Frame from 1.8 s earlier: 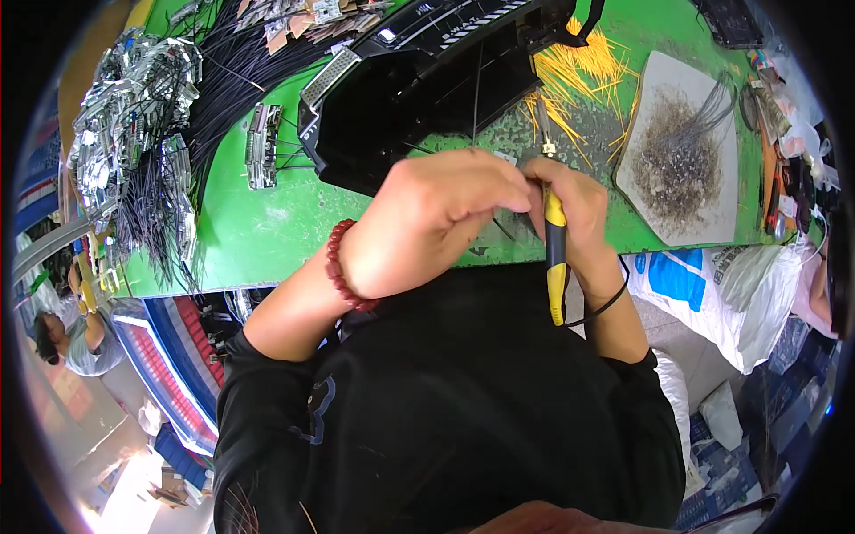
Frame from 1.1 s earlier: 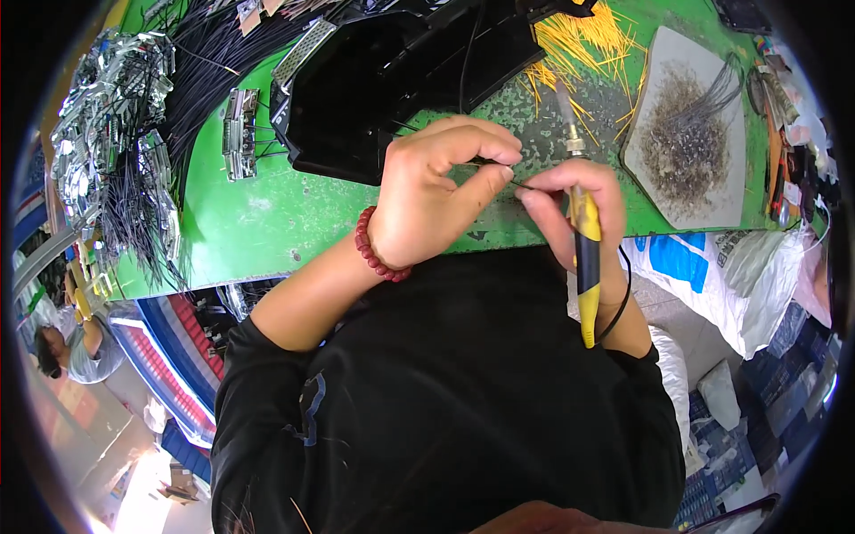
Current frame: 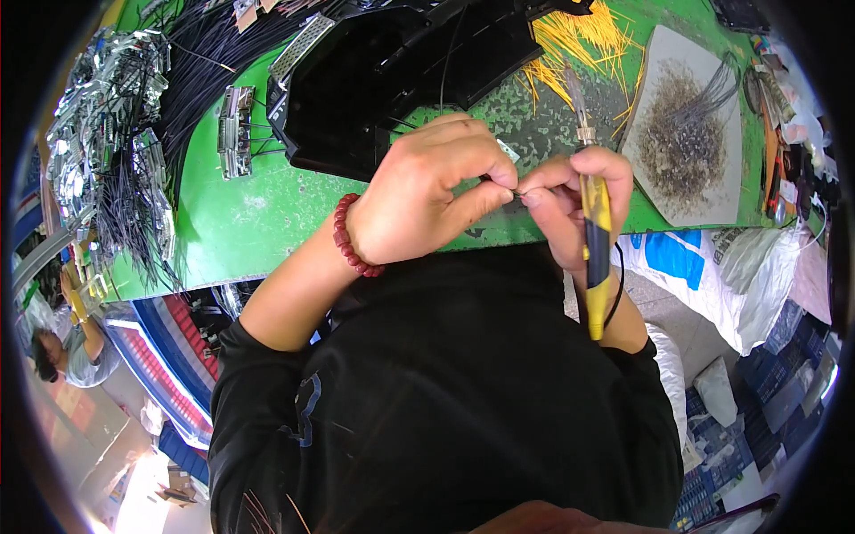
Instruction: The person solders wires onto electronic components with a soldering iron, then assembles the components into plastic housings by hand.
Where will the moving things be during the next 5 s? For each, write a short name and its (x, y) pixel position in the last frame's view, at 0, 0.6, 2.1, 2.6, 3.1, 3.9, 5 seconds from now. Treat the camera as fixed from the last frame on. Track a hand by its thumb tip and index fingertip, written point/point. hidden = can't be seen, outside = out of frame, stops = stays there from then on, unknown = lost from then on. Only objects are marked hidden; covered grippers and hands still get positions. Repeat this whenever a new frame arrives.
yellow and black soldering iron: (596, 222) (615, 235) (596, 256) (600, 244) (549, 219) (746, 180) (711, 152)
black plastic toy car housing: (398, 71) (398, 71) (398, 71) (398, 71) (398, 71) (398, 71) (167, 113)
small circuit board with wires: (506, 152) (506, 152) (506, 152) (506, 152) (499, 180) (705, 91) (373, 236)
left hand: (503, 193)/(500, 184) (485, 177)/(484, 169) unknown
right hand: (525, 200)/(572, 158) (610, 222)/(579, 170) (552, 234)/(569, 216) (558, 199)/(566, 172) (513, 184)/(514, 174) (676, 89)/(741, 79) (689, 42)/(685, 17)

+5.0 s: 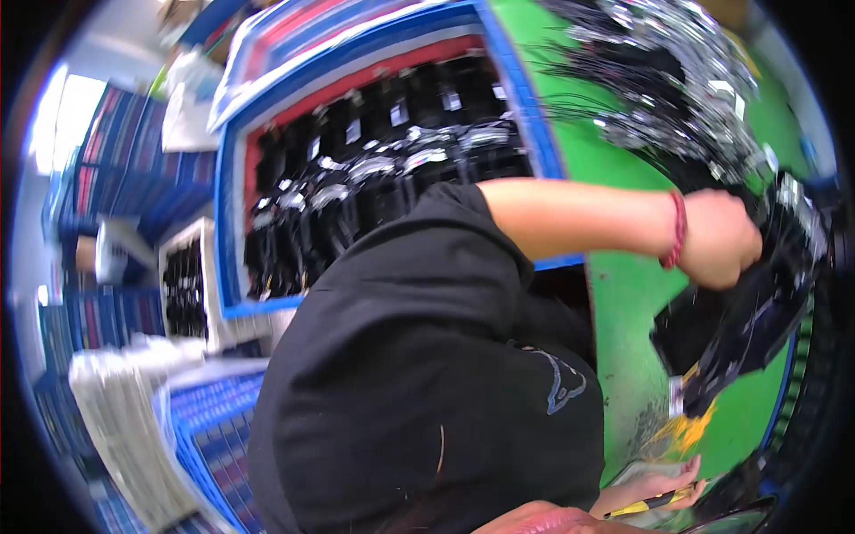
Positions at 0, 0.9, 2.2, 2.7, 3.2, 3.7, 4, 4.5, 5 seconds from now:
yellow and black soldering iron: (648, 503) (661, 444) (644, 442) (633, 446) (630, 445) (630, 454) (655, 455) (628, 435) (591, 524)
black plastic toy car housing: (741, 307) (319, 129) (461, 91) (448, 96) hidden hidden hidden hidden hidden
small circuit board with wires: hidden hidden hidden hidden hidden (752, 319) (660, 415) (641, 390) (641, 390)
left hand: (724, 266)/(727, 263) (293, 106)/(305, 95) (443, 95)/(438, 96) (442, 64)/(434, 57) (725, 296)/(728, 297) (737, 317)/(741, 319) (655, 404)/(673, 406) (643, 340)/(652, 341) (668, 397)/(673, 395)
right hand: (698, 475)/(706, 471) (693, 407)/(708, 399) (664, 414)/(683, 410) (653, 420)/(668, 418) (643, 416)/(656, 412) (644, 426)/(660, 424) (657, 415)/(677, 431) (643, 409)/(658, 413) (597, 530)/(611, 511)

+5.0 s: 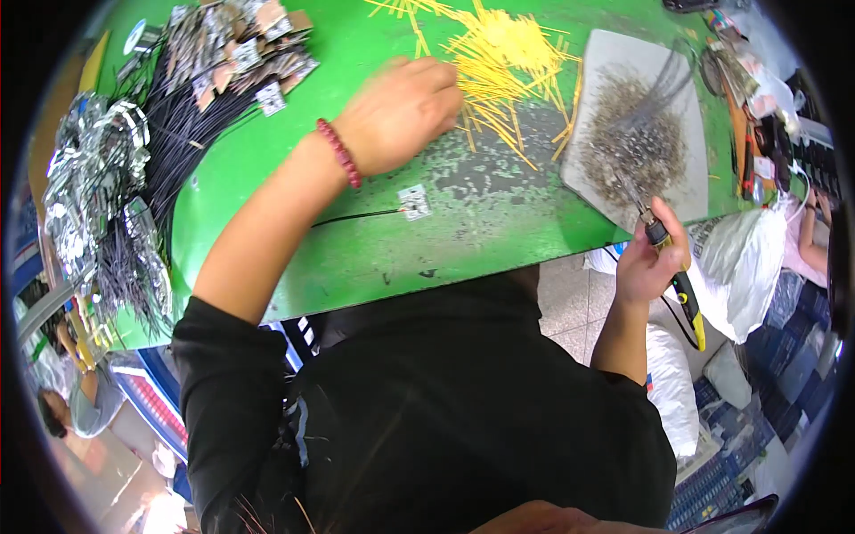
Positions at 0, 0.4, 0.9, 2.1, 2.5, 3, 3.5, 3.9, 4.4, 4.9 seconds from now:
yellow and black soldering iron: (664, 250) (674, 219) (638, 237) (558, 250) (639, 245) (659, 246) (549, 256) (536, 254) (535, 254) (489, 226)
short yellow wire: hidden (427, 165) (398, 216) (400, 213) (395, 215) (388, 218) (380, 222) stops
short yellow wire: hidden hidden hidden hidden hidden (534, 164) (409, 223) (404, 220) (404, 218) hidden
left hand: (447, 116)/(442, 108) (410, 176)/(410, 166) (390, 224)/(386, 223) (400, 214)/(397, 215) (463, 203)/(462, 196) (520, 152)/(517, 145) (396, 225)/(394, 224) stops
right hand: (675, 250)/(656, 197) (648, 182)/(659, 178) (611, 226)/(621, 205) (523, 250)/(545, 220) (617, 226)/(630, 212) (643, 228)/(656, 215) (506, 249)/(521, 226) (493, 244)/(508, 227) (490, 244)/(508, 219) (455, 201)/(442, 189)

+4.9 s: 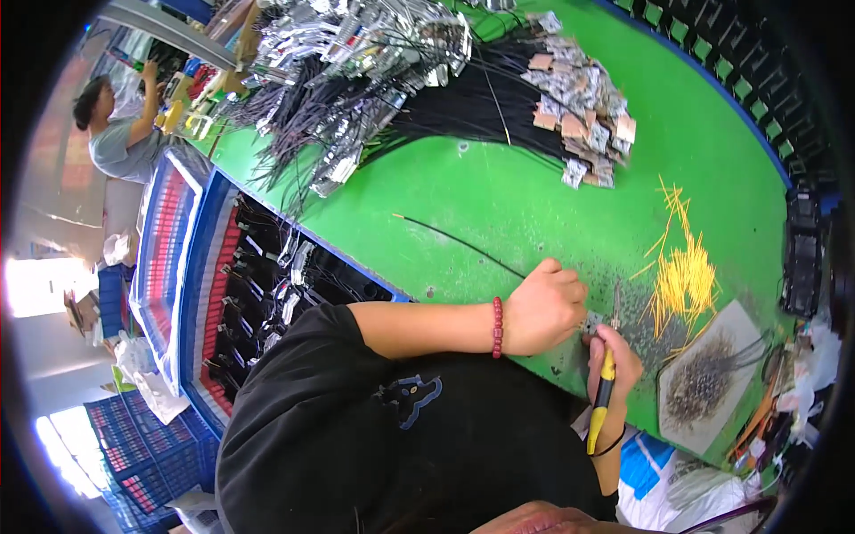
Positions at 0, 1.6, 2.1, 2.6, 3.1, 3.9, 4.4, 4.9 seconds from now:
yellow and black soldering iron: (607, 370) (733, 401) (755, 404) (686, 364) (613, 349) (637, 371) (633, 382) (632, 386)
chrome light piece with black wires: hidden (676, 314) (649, 293) (578, 203) (461, 202) (461, 187) stops
left hand: (568, 322)/(565, 319) (576, 376)/(595, 389) (590, 328)/(628, 331) (543, 241)/(575, 237) (460, 216)/(465, 214) (577, 323)/(585, 321) (589, 330)/(592, 327) (589, 335)/(591, 331)
right hand: (599, 339)/(603, 327) (686, 361)/(741, 343) (742, 358)/(765, 350) (677, 333)/(683, 324) (599, 324)/(610, 306) (620, 336)/(645, 327) (607, 345)/(642, 339) (606, 349)/(638, 342)

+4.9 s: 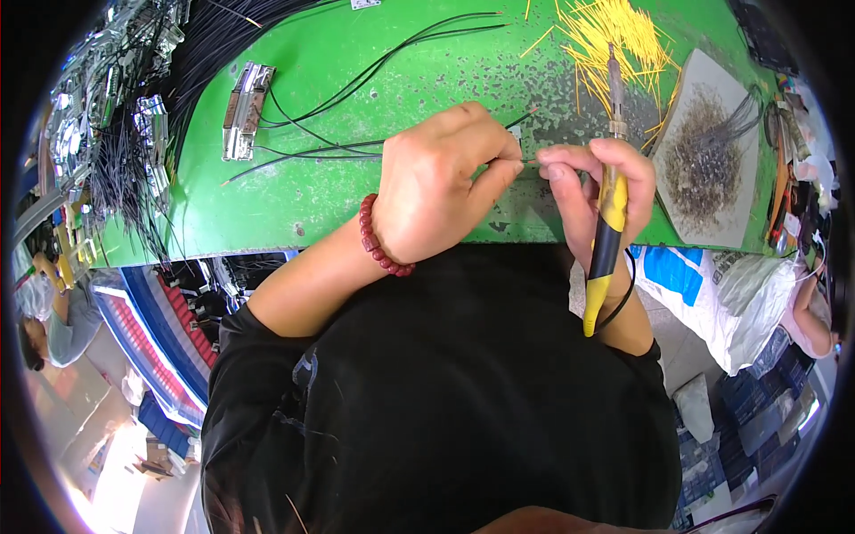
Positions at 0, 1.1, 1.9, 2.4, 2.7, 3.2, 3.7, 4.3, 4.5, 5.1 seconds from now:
yellow and black soldering iron: (612, 207) (727, 247) (720, 241) (634, 223) (628, 223) (633, 220) (628, 215) (641, 198) (618, 151) (630, 202)
left hand: (508, 164)/(506, 158) (494, 154)/(500, 150) (491, 149)/(489, 146) (502, 146)/(496, 141) (502, 143)/(499, 140) (503, 144)/(496, 140) (500, 141)/(494, 140) (505, 149)/(496, 142) (511, 155)/(510, 139) (514, 138)/(511, 134)
right hand: (548, 169)/(586, 141) (728, 220)/(723, 184) (711, 213)/(719, 207) (602, 203)/(612, 189) (594, 205)/(606, 188) (602, 199)/(611, 185) (593, 196)/(602, 180) (607, 150)/(609, 125) (557, 113)/(579, 75) (565, 163)/(613, 141)

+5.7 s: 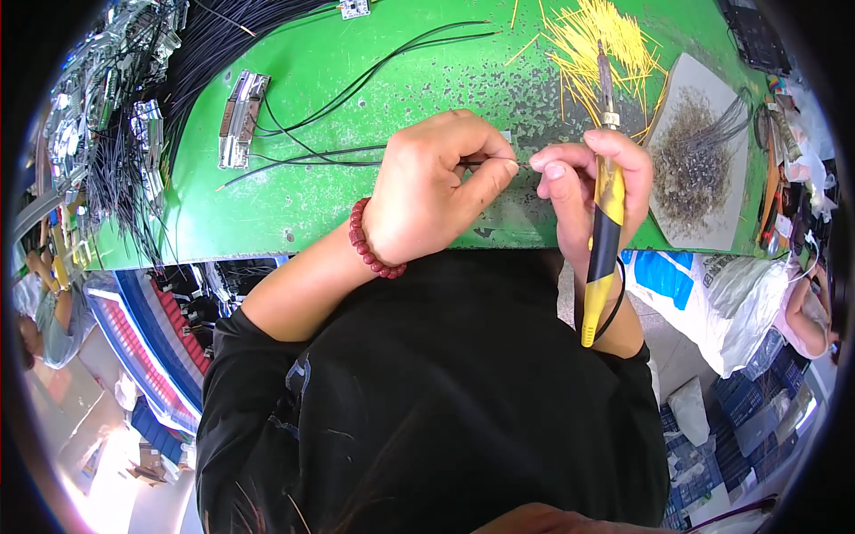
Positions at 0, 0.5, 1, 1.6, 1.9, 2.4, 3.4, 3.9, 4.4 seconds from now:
yellow and black soldering iron: (608, 200) (610, 208) (627, 209) (713, 243) (712, 242) (625, 223) (624, 215) (620, 214) (628, 215)
left hand: (502, 168)/(498, 165) (498, 164)/(493, 165) (494, 160)/(493, 157) (476, 151)/(479, 149) (480, 150)/(480, 148) (485, 143)/(480, 147) (491, 140)/(483, 142) stops
right hand: (545, 167)/(586, 133) (551, 172)/(586, 141) (604, 184)/(589, 131) (708, 206)/(713, 206) (707, 221)/(708, 217) (592, 198)/(601, 187) (595, 194)/(603, 183) (585, 194)/(597, 181) (605, 190)/(613, 181)

